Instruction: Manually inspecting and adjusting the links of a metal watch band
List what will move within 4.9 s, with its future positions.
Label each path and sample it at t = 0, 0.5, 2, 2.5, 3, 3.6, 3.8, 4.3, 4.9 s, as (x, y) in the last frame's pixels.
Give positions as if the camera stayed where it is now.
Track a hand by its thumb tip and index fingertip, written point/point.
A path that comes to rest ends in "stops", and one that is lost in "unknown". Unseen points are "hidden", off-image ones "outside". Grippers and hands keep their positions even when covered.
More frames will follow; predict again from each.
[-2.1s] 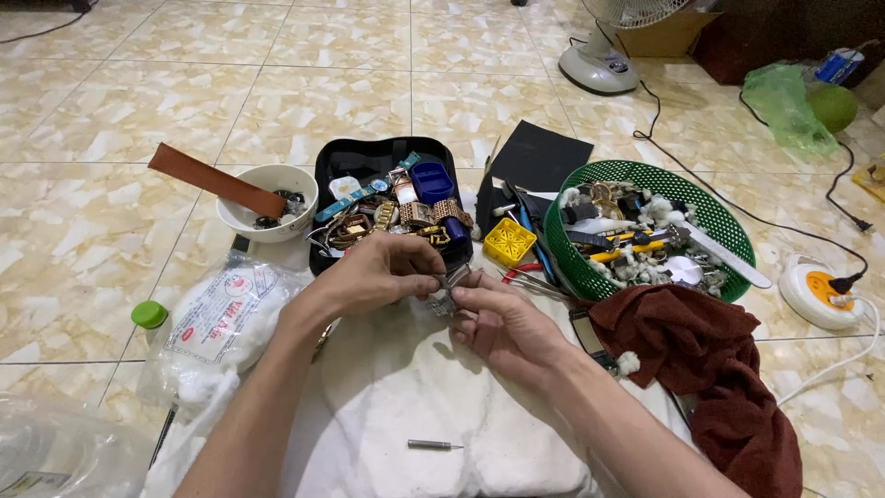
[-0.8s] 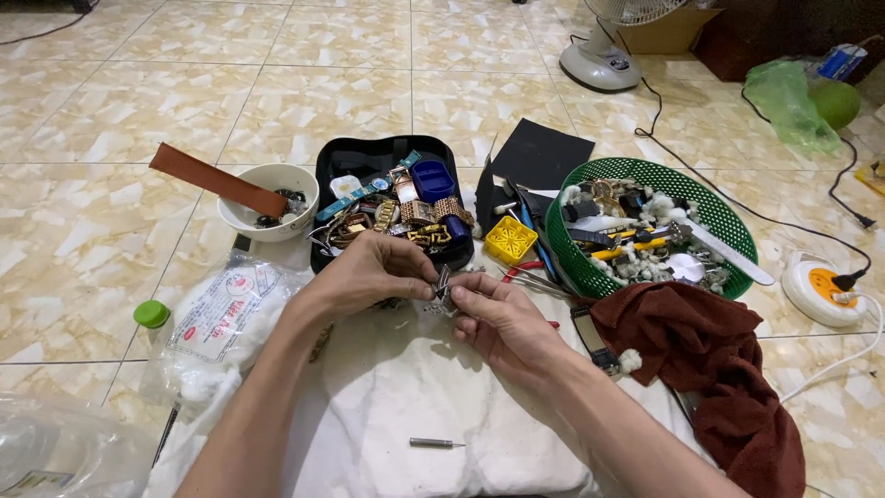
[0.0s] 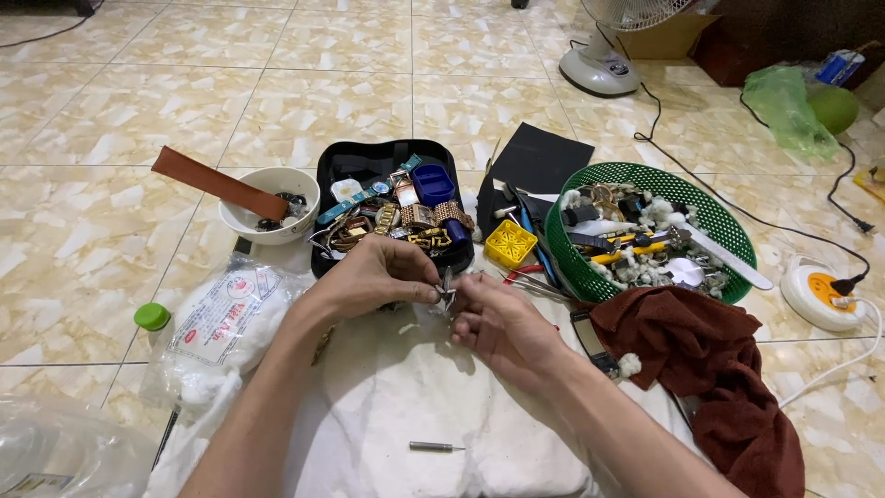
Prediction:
silver metal-band wristwatch: (448, 293) (444, 293) (446, 316) (444, 308) (435, 291) (429, 287) stops
thin metal tweezers: (545, 288) (545, 288) (518, 280) (506, 288) hidden hidden hidden hidden hidden
left hand: (438, 303)/(436, 286) (423, 330)/(441, 286) (404, 328)/(411, 310) (414, 324)/(415, 303) (433, 313)/(431, 288) (436, 302)/(443, 281) stops
right hand: (463, 278)/(455, 283) (464, 302)/(464, 281) (514, 284)/(515, 282) (517, 277)/(510, 272) (452, 310)/(454, 294) (455, 309)/(444, 307) stops

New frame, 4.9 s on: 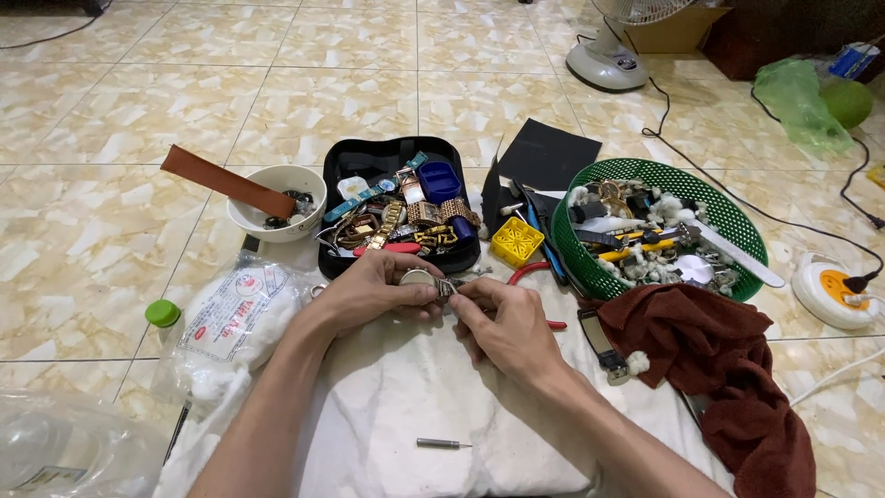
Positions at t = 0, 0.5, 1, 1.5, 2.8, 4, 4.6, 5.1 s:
right hand: (457, 304)/(446, 301) (455, 303)/(447, 300) (452, 298)/(449, 295) (452, 293)/(440, 294) (450, 294)/(442, 297) (457, 297)/(440, 299) (456, 298)/(440, 300) (444, 315)/(429, 316)

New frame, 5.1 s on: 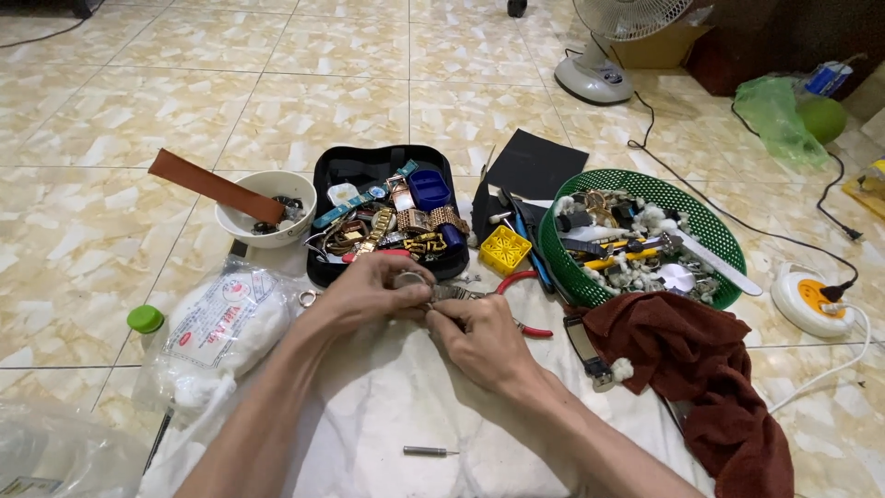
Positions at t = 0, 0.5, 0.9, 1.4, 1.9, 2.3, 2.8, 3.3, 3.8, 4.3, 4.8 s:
right hand: (437, 317)/(421, 317) (444, 298)/(434, 297) (442, 295)/(431, 298) (438, 296)/(432, 295) (439, 297)/(431, 299) (436, 300)/(422, 302) (443, 305)/(428, 302) (444, 305)/(431, 304) (444, 303)/(434, 302) (445, 299)/(434, 302) (441, 306)/(425, 306)

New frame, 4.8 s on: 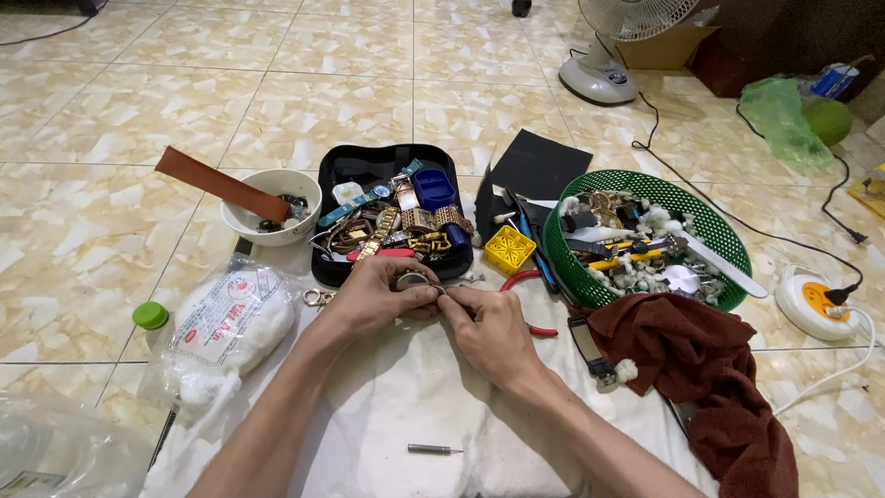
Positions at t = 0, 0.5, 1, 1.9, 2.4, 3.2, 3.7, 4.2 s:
silver metal-band wristwatch: (422, 284) (423, 285) (426, 273) (428, 259) (431, 256) (441, 270) stops
thin metal tweezers: hidden hidden hidden (446, 269) (452, 272) (462, 278) (465, 274) (467, 271)
left hand: (435, 295)/(436, 284) (437, 296)/(439, 286) (433, 276)/(437, 266) (431, 267)/(423, 216) (439, 273)/(442, 236) (445, 280)/(454, 258) (448, 284)/(455, 264) (450, 286)/(457, 269)
right hand: (445, 302)/(430, 302) (448, 303)/(435, 304) (454, 294)/(442, 296) (450, 283)/(435, 291) (449, 268)/(446, 267) (464, 289)/(453, 279) (463, 282)/(456, 277) (475, 280)/(466, 272)

